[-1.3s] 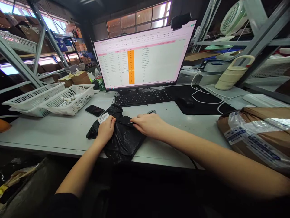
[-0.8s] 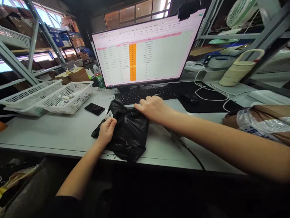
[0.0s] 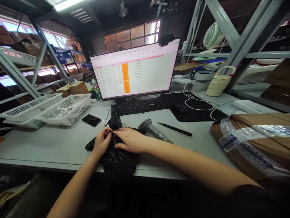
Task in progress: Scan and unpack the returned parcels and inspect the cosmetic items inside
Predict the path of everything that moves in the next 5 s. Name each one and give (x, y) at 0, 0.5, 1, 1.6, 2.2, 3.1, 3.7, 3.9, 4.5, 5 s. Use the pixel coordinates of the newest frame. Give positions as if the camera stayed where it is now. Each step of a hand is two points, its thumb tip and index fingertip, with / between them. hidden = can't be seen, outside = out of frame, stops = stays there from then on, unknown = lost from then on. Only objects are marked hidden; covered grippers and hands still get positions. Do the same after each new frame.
black plastic mailer bag: (118, 153) (109, 153) (108, 154) (112, 146) (127, 150) stops
Sbeauty cosmetic box: hidden (117, 147) (113, 144) (135, 116) (109, 127) (105, 127) (90, 132) (85, 134) (81, 139) (93, 140)
grey barcode scanner: (154, 131) (154, 131) (154, 131) (154, 131) (153, 131) (154, 138) (163, 136) stops
left hand: (111, 133)/(113, 132) (96, 135)/(101, 135) (104, 138)/(106, 139) (108, 142)/(105, 126) (103, 132)/(93, 124) (97, 130)/(92, 126) (96, 132)/(100, 128) (100, 135)/(103, 129) (99, 133)/(103, 129) (102, 131)/(117, 135)
right hand: (116, 144)/(115, 133) (138, 168)/(145, 171) (127, 150)/(118, 150) (144, 105)/(144, 96) (149, 132)/(149, 116) (152, 147)/(151, 123) (157, 125)/(155, 122) (159, 113)/(155, 109) (148, 107)/(145, 102) (102, 129)/(99, 124)

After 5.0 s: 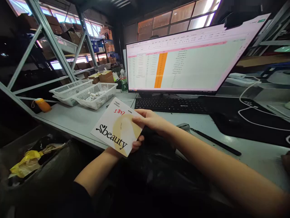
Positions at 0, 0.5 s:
Sbeauty cosmetic box: (119, 126) (138, 123)
left hand: (127, 121)/(141, 128) (120, 128)/(123, 121)
right hand: (131, 118)/(127, 113) (151, 117)/(147, 118)

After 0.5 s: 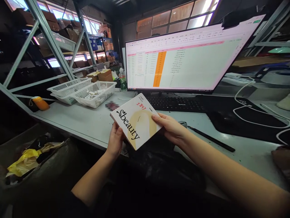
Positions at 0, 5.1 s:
taped brown cardboard parcel: (282, 162) (131, 124)
right hand: (149, 114)/(146, 116) (170, 181)/(175, 175)

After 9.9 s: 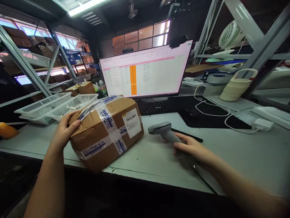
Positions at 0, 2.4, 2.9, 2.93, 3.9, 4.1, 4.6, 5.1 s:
grey barcode scanner: (171, 137) (170, 145) stops
black utility knife: (188, 136) (188, 136) (188, 136) (188, 136) (179, 119) (163, 119) (129, 109) (135, 146)
taped brown cardboard parcel: hidden hidden hidden hidden (109, 133) (107, 135) (103, 144) (94, 143)
right hand: (170, 143)/(163, 136) (158, 111)/(159, 107) (161, 111)/(162, 108) (161, 111)/(162, 108) (176, 121)/(174, 122) (158, 112)/(156, 113) (129, 105)/(128, 104) (131, 134)/(127, 132)

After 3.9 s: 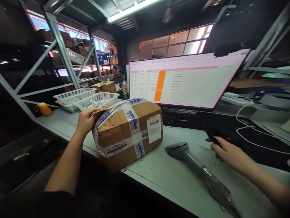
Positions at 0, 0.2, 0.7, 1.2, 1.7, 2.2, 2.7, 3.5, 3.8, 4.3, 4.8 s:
black utility knife: (214, 140) (195, 144) (157, 123) (181, 165) (193, 146) (187, 135) (157, 149) (197, 153) (181, 150) (159, 151) (159, 152)
taped brown cardboard parcel: (128, 133) (127, 135) (123, 143) (115, 139) (123, 145) (131, 149) (128, 151) (128, 148) stops
left hand: (100, 112)/(102, 110) (99, 115)/(101, 114) (94, 126)/(99, 121) (93, 107)/(97, 104) (106, 109)/(108, 102) (143, 164)/(141, 147) (135, 174)/(131, 154) unknown
right hand: (207, 141)/(204, 141) (186, 126)/(184, 126) (155, 111)/(154, 109) (156, 140)/(151, 137) (161, 131)/(153, 124) (165, 129)/(153, 126) (170, 146)/(152, 143) (182, 139)/(168, 132) (178, 143)/(159, 133) (171, 146)/(154, 138) (172, 148)/(155, 138)

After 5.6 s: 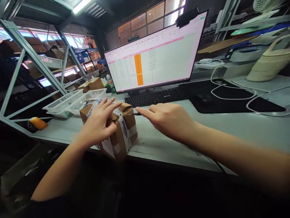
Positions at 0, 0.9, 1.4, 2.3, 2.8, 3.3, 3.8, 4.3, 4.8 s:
black utility knife: (138, 114) (126, 110) (153, 122) (132, 106) (127, 101) (144, 129) (153, 160) (169, 145) (208, 131)
taped brown cardboard parcel: (111, 129) (112, 128) (110, 124) (109, 129) (111, 136) (109, 139) (132, 151) (132, 147) (130, 144)
left hand: (111, 122)/(121, 103) (108, 115)/(117, 107) (91, 97)/(92, 93) (80, 139)/(73, 127) (88, 150)/(87, 131) (106, 135)/(111, 130) (121, 131)/(124, 137) (125, 130)/(126, 135) (114, 137)/(126, 107)
right hand: (153, 113)/(139, 109) (137, 107)/(132, 107) (141, 115)/(141, 120) (133, 99)/(132, 101) (127, 96)/(126, 98) (150, 126)/(140, 113) (177, 156)/(151, 137) (190, 148)/(169, 131) (201, 125)/(200, 124)

